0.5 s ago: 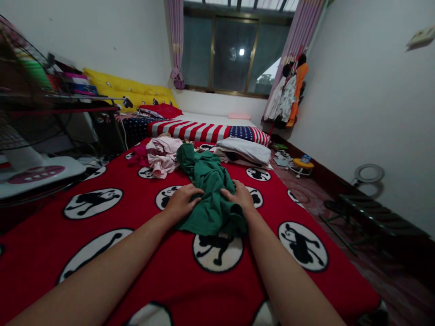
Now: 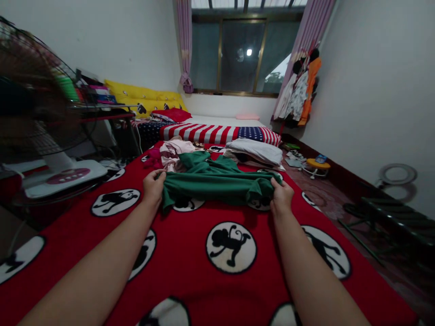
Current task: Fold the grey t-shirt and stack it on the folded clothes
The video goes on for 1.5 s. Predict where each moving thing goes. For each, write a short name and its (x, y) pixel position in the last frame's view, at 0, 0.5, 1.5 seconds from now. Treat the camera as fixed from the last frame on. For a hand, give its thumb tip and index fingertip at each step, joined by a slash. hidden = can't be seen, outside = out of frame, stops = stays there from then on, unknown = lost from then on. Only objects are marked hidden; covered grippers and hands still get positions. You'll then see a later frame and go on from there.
green t-shirt: (216, 181) (216, 188) (212, 200)
left hand: (166, 171)/(165, 169) (251, 263)/(257, 265) unknown
right hand: (273, 178)/(274, 177) (220, 197)/(223, 182) (246, 188)/(243, 182)

